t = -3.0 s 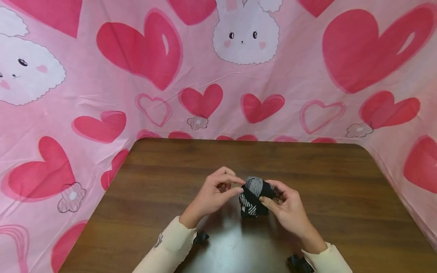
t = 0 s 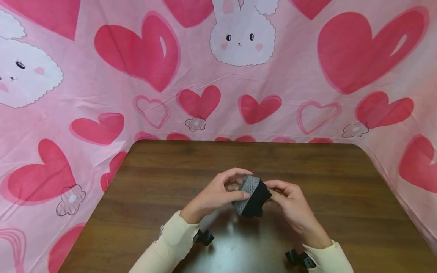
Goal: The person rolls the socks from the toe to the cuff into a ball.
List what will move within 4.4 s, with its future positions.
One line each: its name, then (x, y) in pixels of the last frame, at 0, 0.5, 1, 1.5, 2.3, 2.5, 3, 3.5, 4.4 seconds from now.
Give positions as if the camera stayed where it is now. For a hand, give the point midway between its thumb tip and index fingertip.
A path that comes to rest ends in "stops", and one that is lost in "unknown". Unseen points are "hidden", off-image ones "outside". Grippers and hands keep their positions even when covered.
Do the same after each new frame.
rolled gray and black socks: (252, 196) (250, 197) (252, 195) (251, 188) (251, 191) (250, 189) (248, 183) (247, 185) (248, 179)
left hand: (251, 187) (251, 189) (250, 186) (248, 180) (248, 182) (248, 179) (242, 174) stops
right hand: (263, 190) (263, 189) (268, 192) (263, 194) (267, 197) (267, 198) (263, 202) (265, 201) (258, 176)

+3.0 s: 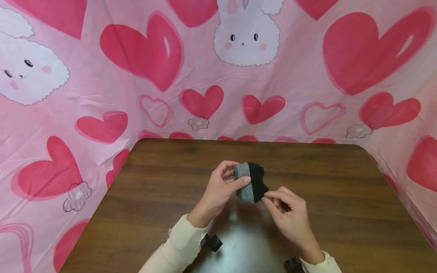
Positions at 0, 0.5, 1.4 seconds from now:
right hand: (265, 202) (267, 201) (260, 176)

